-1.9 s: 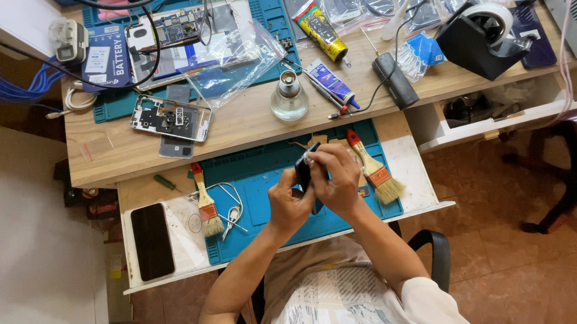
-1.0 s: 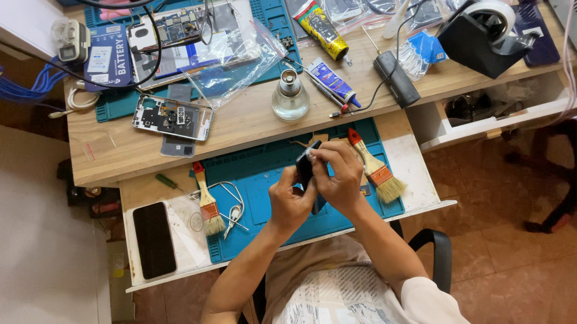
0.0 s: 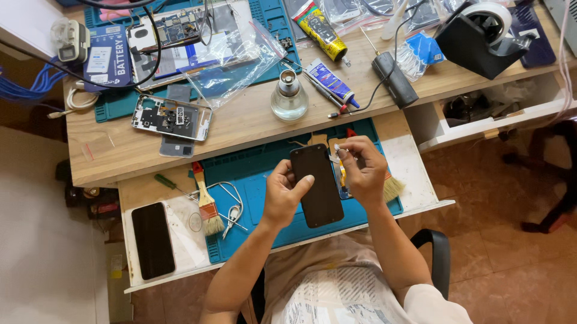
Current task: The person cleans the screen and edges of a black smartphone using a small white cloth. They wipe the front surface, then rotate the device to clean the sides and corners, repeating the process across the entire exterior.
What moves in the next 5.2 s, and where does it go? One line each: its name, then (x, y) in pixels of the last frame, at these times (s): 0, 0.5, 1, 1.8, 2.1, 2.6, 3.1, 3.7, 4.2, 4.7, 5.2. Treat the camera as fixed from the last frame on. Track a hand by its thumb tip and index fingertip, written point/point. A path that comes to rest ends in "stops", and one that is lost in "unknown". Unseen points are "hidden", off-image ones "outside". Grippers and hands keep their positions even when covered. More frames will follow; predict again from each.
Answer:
small white cloth: (340, 152) (324, 150) (315, 154) (315, 156) (310, 157) (355, 136) (351, 174) stops
left hand: (312, 175)/(307, 169) (313, 176)/(307, 170) (318, 179)/(313, 173) (319, 179)/(316, 173) (320, 178)/(315, 172) (312, 176)/(307, 169) (312, 178)/(306, 171) (315, 180)/(310, 173) (315, 179)/(310, 174) (319, 182)/(315, 175) (322, 185)/(319, 178)
right hand: (344, 148)/(340, 147) (327, 147)/(325, 147) (316, 152)/(317, 151) (316, 153)/(315, 153) (312, 153)/(309, 153) (358, 135)/(356, 133) (350, 144)/(339, 138) (350, 124)/(339, 138) (343, 152)/(333, 136) (345, 144)/(329, 152) (340, 161)/(330, 158)

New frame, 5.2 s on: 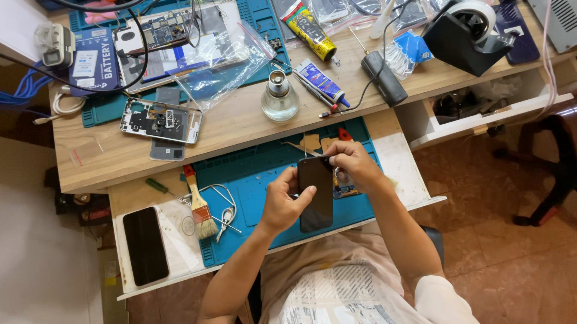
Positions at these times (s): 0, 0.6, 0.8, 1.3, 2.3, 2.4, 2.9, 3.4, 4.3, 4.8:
black smartphone: (316, 193) (315, 194) (317, 195) (311, 194) (311, 194) (311, 194) (312, 194) (313, 197) (318, 208) (318, 206)
left hand: (315, 185)/(311, 178) (313, 184)/(310, 177) (315, 184)/(312, 176) (308, 182)/(303, 175) (308, 183)/(302, 176) (309, 184)/(303, 177) (308, 182)/(303, 175) (313, 184)/(307, 176) (321, 195)/(317, 187) (321, 195)/(317, 187)
right hand: (332, 160)/(322, 158) (330, 160)/(323, 159) (329, 155)/(324, 160) (346, 141)/(353, 164) (341, 155)/(341, 154) (340, 155)/(340, 154) (352, 143)/(351, 155) (341, 149)/(329, 138) (309, 162)/(316, 168) (323, 164)/(313, 163)

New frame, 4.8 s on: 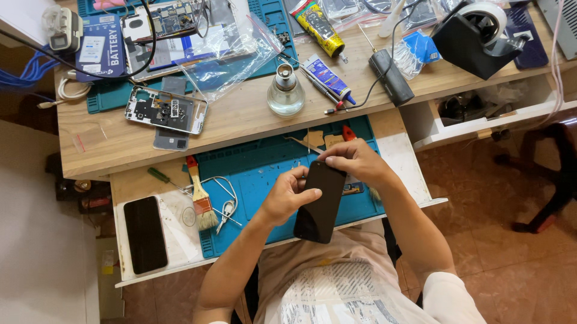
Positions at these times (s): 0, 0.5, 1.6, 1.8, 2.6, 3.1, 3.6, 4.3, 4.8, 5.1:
black smartphone: (320, 202) (322, 204) (322, 202) (323, 203) (320, 191) (320, 192) (322, 182) (321, 200) stops
right hand: (327, 160)/(317, 158) (320, 145)/(320, 154) (325, 158)/(322, 163) (318, 160)/(325, 167) (323, 179)/(324, 147) (331, 157)/(331, 154) (317, 170)/(324, 165) (313, 182)/(313, 163) (329, 158)/(329, 154) (320, 199)/(314, 168)

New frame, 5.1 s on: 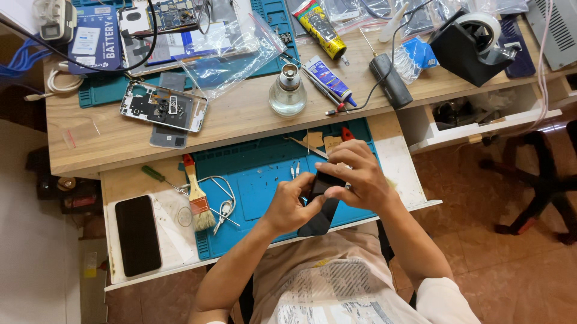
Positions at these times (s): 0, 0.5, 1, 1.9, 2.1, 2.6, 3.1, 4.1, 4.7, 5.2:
black smartphone: (323, 200) (324, 187) (326, 199) (320, 182) (331, 182) (340, 189) (346, 200) (327, 185) (316, 177) (310, 172)
left hand: (325, 195)/(324, 189) (322, 193)/(330, 186) (325, 196)/(325, 185) (294, 158)/(301, 165) (279, 149)/(283, 180) (311, 164)/(313, 141) (318, 179)/(315, 170) (315, 181)/(310, 162) (317, 180)/(317, 173) (310, 173)/(313, 167)
right hand: (325, 199)/(317, 167) (355, 169)/(346, 171) (359, 148)/(357, 145) (330, 172)/(326, 160) (337, 167)/(328, 156) (347, 179)/(327, 164) (350, 187)/(332, 173) (338, 180)/(333, 162) (361, 148)/(352, 126) (358, 165)/(323, 163)

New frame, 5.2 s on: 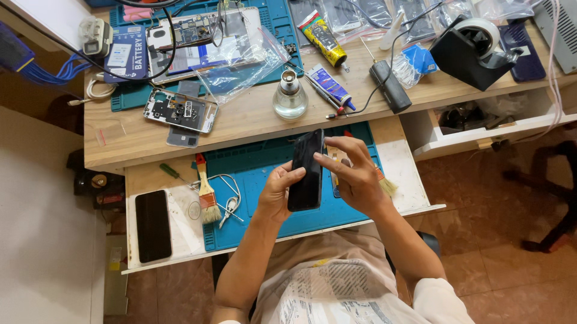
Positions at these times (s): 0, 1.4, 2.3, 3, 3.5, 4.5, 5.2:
black smartphone: (307, 170) (294, 161) (294, 170) (295, 175) stops
left hand: (307, 170)/(309, 165) (290, 157)/(286, 157) (288, 171)/(290, 167) (292, 175)/(291, 170) (288, 178)/(289, 175) stops
right hand: (347, 161)/(313, 158) (309, 186)/(324, 155) (305, 199)/(313, 178) (302, 210)/(307, 178) (308, 219)/(322, 193) (344, 203)/(324, 188) (333, 199)/(321, 189)

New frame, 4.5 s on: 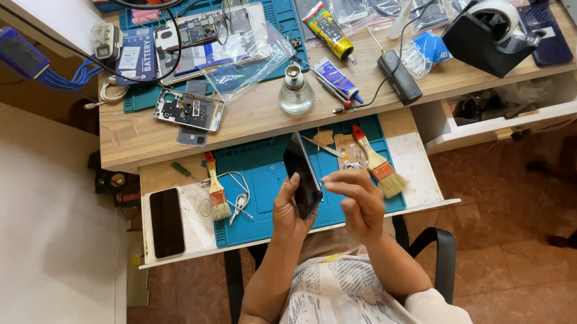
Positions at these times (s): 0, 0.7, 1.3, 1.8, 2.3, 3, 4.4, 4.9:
black smartphone: (303, 175) (301, 174) (294, 167) (294, 169) (295, 172) (294, 172) (296, 173) (284, 168)
left hand: (298, 175)/(298, 172) (296, 174)/(294, 172) (290, 168)/(290, 164) (291, 172)/(292, 167) (289, 175)/(289, 171) (289, 176)/(289, 170) (292, 175)/(292, 170) (284, 173)/(282, 169)
right hand: (347, 199)/(327, 185) (336, 196)/(324, 186) (306, 194)/(308, 185) (306, 199)/(306, 195) (308, 205)/(322, 172) (305, 204)/(307, 199) (330, 173)/(334, 147) (305, 184)/(312, 180)

